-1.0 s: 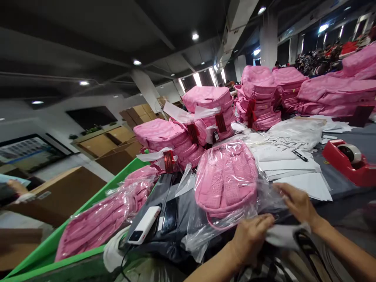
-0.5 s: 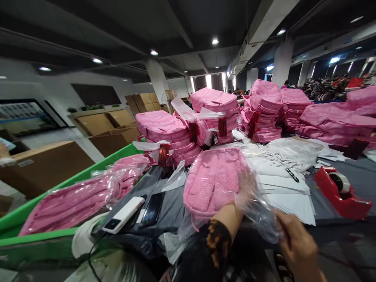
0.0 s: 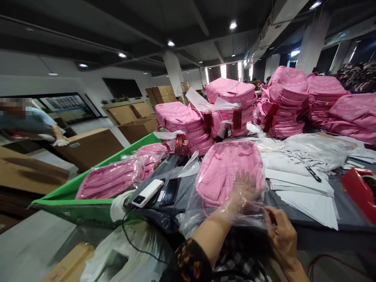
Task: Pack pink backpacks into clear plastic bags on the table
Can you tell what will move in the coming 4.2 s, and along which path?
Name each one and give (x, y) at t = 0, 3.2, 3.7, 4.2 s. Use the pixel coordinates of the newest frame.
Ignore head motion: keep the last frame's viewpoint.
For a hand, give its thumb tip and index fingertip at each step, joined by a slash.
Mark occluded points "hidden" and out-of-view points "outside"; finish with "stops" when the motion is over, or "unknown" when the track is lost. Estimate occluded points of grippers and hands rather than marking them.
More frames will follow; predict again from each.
clear plastic bag: (226, 188) (234, 192) (236, 190) (237, 188)
left hand: (262, 197)/(262, 188) (185, 221)/(183, 226) (176, 230)/(180, 220) (178, 205)/(185, 212)

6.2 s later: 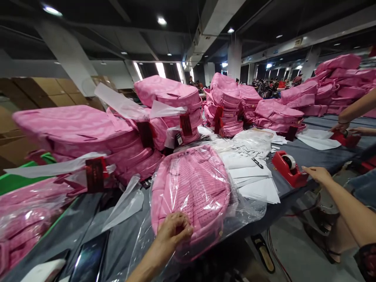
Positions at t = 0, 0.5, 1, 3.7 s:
pink backpack: (191, 192) (191, 192) (191, 192) (184, 197)
clear plastic bag: (194, 202) (195, 203) (193, 200) (185, 206)
left hand: (196, 224)/(185, 237) (197, 224)/(184, 237) (195, 226)/(187, 237) (166, 239)/(159, 242)

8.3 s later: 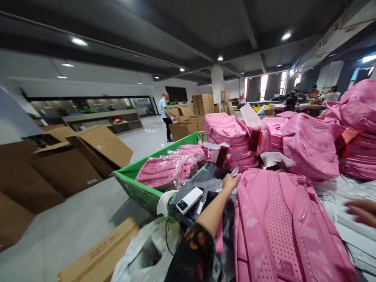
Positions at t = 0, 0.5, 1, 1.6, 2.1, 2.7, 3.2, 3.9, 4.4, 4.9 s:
pink backpack: (285, 231) (276, 215) (275, 214) (281, 219) (279, 222) (286, 213) (283, 218) (276, 220) (282, 232) (279, 241)
left hand: (240, 176)/(235, 177) (245, 186)/(248, 178) (242, 178)/(240, 174) (252, 169)/(247, 172) (263, 179)/(258, 171) (312, 189)/(315, 190) unknown

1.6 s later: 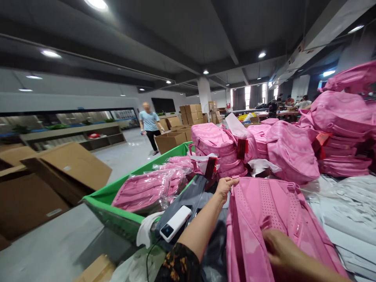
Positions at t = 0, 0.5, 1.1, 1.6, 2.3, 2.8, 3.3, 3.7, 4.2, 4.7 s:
pink backpack: (273, 231) (273, 235) (278, 224) (274, 230) (268, 234) (277, 247) (277, 258) (273, 240) (271, 229) (272, 244)
left hand: (240, 179)/(236, 183) (253, 188)/(247, 180) (299, 193)/(302, 194) unknown

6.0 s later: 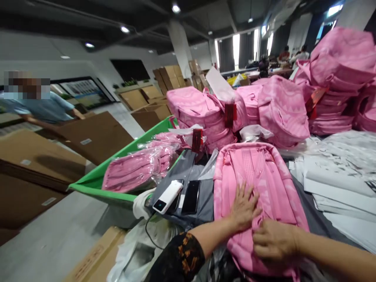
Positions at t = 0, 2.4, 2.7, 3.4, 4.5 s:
pink backpack: (256, 204) (243, 161) stops
clear plastic bag: hidden (248, 125) (248, 125) (266, 125) (226, 194)
pink backpack: (282, 111) (209, 83) (211, 87) stops
left hand: (261, 206)/(259, 190) (253, 181)/(250, 165) (259, 189)/(256, 171) (263, 186)/(257, 169) (231, 203)/(228, 210)
right hand: (253, 240)/(256, 241) (215, 97)/(210, 90) (263, 129)/(266, 132) (276, 124)/(275, 128) (242, 212)/(244, 205)

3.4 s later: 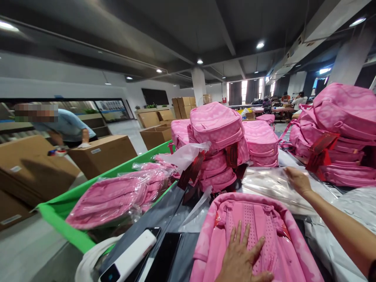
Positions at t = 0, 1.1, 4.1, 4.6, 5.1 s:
pink backpack: (253, 243) (253, 243) outside outside outside
clear plastic bag: (276, 186) hidden outside outside outside
left hand: (274, 281)/(264, 238) outside outside/(198, 281) unknown
right hand: (285, 170)/(285, 175) outside outside unknown

